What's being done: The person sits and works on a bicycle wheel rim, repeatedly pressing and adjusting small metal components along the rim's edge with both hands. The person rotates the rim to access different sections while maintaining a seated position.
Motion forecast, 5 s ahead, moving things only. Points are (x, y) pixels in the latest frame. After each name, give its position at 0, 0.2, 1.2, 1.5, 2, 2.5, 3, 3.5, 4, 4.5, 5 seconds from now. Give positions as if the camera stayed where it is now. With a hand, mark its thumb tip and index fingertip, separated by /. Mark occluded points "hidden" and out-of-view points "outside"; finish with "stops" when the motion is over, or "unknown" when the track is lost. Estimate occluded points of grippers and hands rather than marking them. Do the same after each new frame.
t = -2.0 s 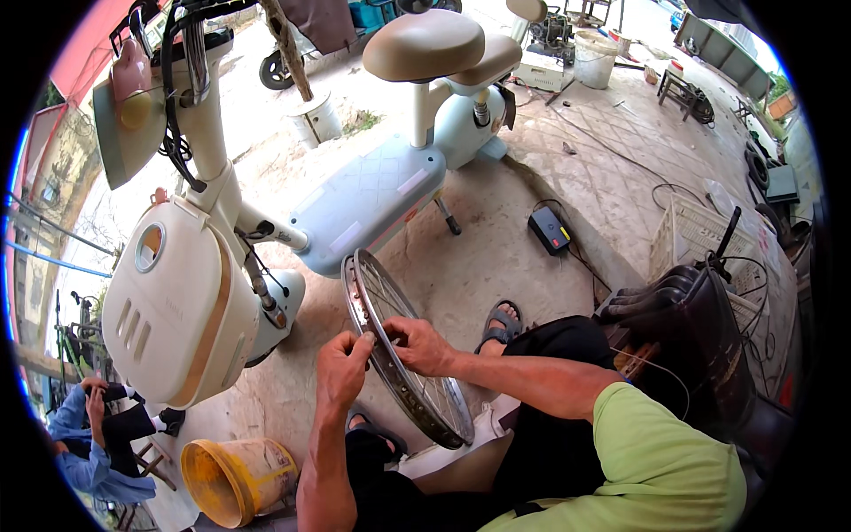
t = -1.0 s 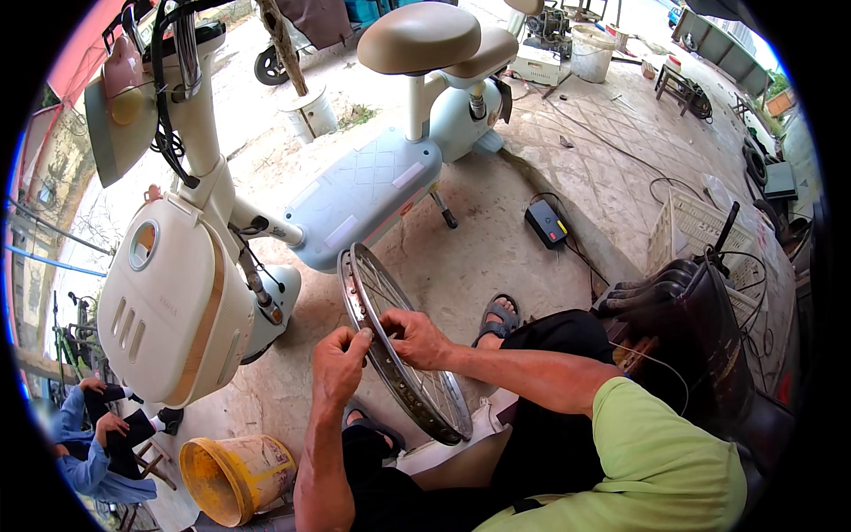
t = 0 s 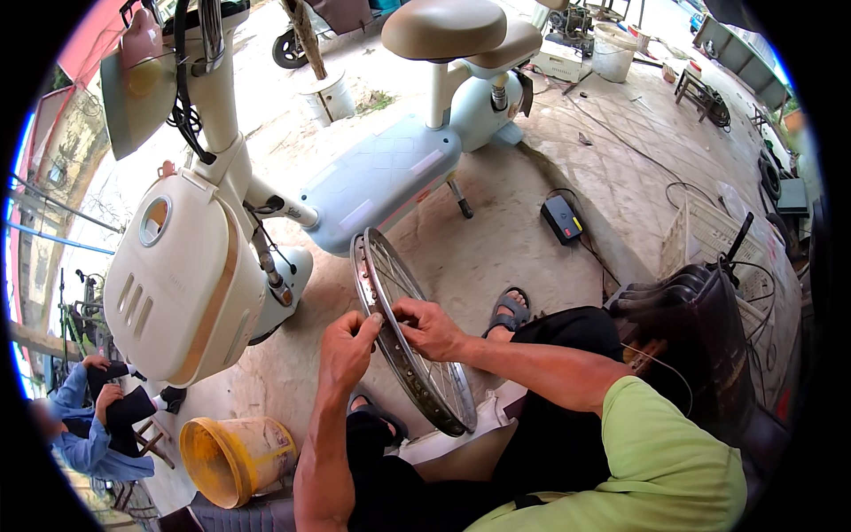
left hand: (375, 316)/(371, 339) (377, 316)/(373, 338) (370, 312)/(368, 331) (375, 319)/(374, 310) (380, 327)/(375, 324) stops

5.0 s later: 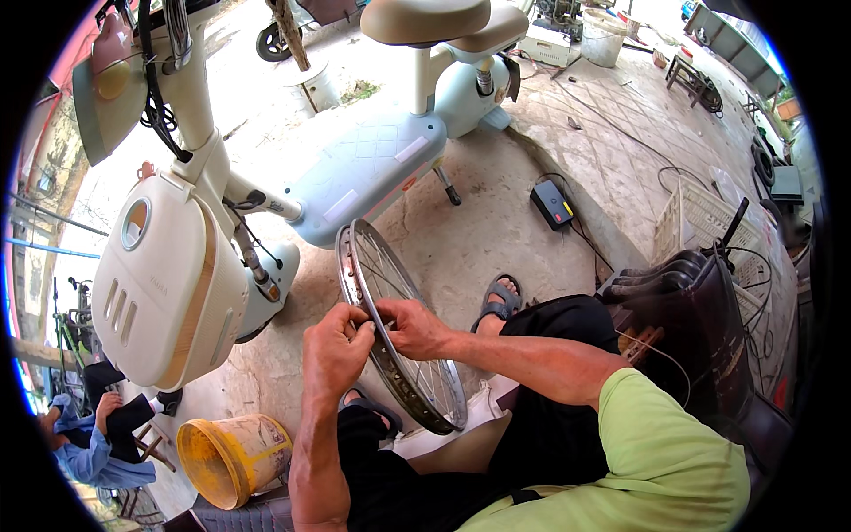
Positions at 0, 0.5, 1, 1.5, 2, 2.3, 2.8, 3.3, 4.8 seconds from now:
left hand: (365, 327)/(363, 322) (366, 326)/(362, 320) (365, 324)/(363, 320) (367, 324)/(364, 317) (368, 326)/(364, 321) (368, 326)/(365, 319) (366, 326)/(365, 318) (367, 325)/(366, 319) (273, 299)/(270, 279)

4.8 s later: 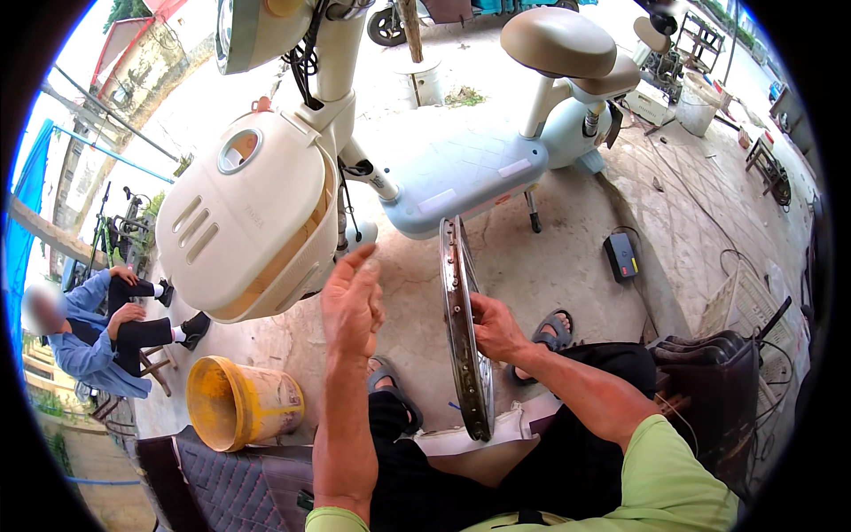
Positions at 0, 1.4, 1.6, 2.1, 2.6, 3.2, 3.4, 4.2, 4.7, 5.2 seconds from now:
left hand: (375, 264)/(372, 245) (416, 281)/(410, 256) (363, 265)/(343, 237) (460, 311)/(460, 297) (459, 312)/(457, 302) (456, 314)/(453, 305) stops

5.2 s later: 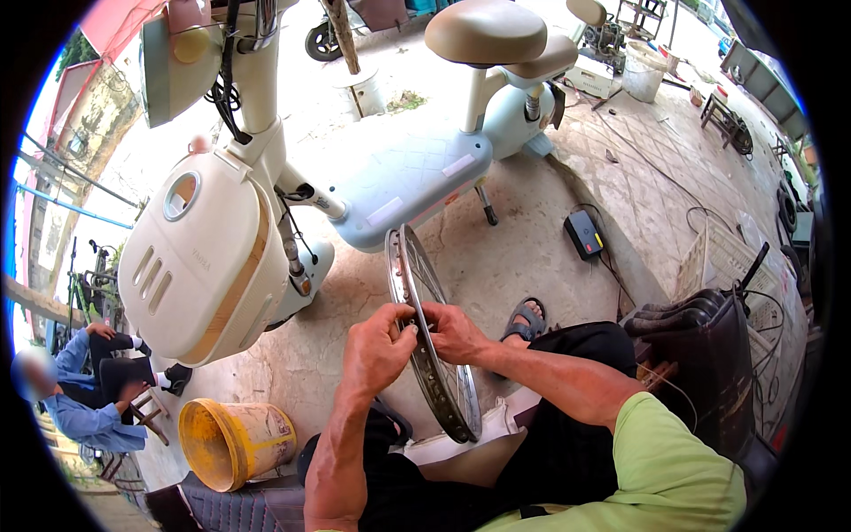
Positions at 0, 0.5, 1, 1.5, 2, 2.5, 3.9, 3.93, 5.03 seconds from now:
left hand: (411, 328)/(407, 321) (411, 330)/(408, 319) (385, 308)/(386, 308) (404, 302)/(398, 324) (412, 308)/(404, 332) (413, 311)/(406, 334) (415, 311)/(411, 331) (415, 311)/(411, 331) (421, 307)/(422, 321)
right hand: (408, 335)/(403, 320) (409, 335)/(402, 321) (412, 333)/(404, 321) (416, 334)/(408, 324) (420, 301)/(420, 293) (420, 306)/(420, 300) (421, 309)/(422, 300) (421, 309)/(422, 300) (429, 301)/(428, 299)

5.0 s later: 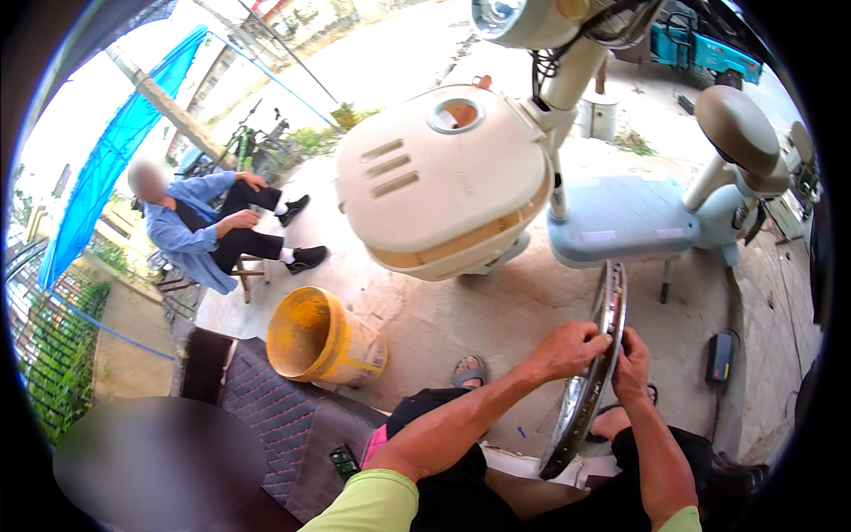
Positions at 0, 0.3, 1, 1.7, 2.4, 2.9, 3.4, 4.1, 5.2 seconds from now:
right hand: (609, 336)/(608, 335) (609, 339)/(612, 333) (602, 337)/(604, 332) (598, 337)/(599, 330) (599, 337)/(596, 331) (598, 337)/(596, 332) (600, 336)/(599, 331) (599, 337)/(598, 330) (596, 354)/(594, 347)

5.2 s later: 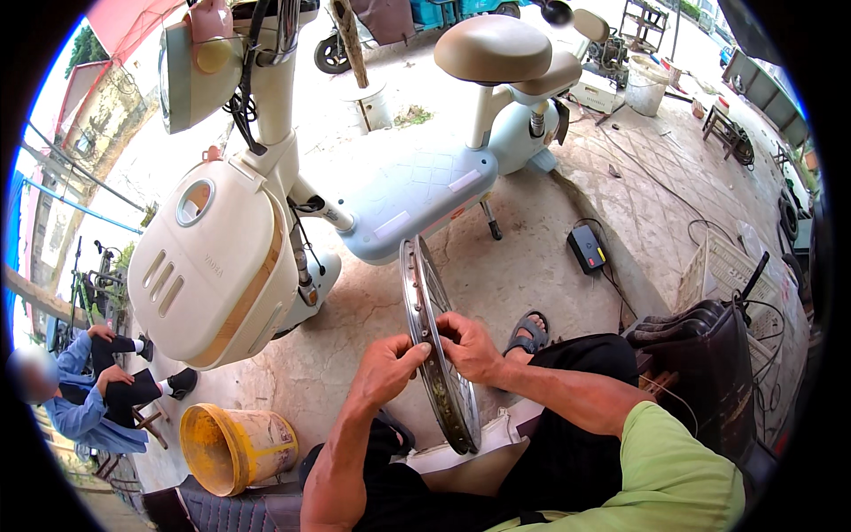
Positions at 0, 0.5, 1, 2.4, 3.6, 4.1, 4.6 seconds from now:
left hand: (423, 344)/(425, 356) (388, 325)/(399, 320) (408, 342)/(408, 333) (419, 340)/(414, 330) stops
right hand: (430, 337)/(426, 331) (418, 353)/(415, 346) (418, 352)/(415, 347) (421, 342)/(420, 335) stops

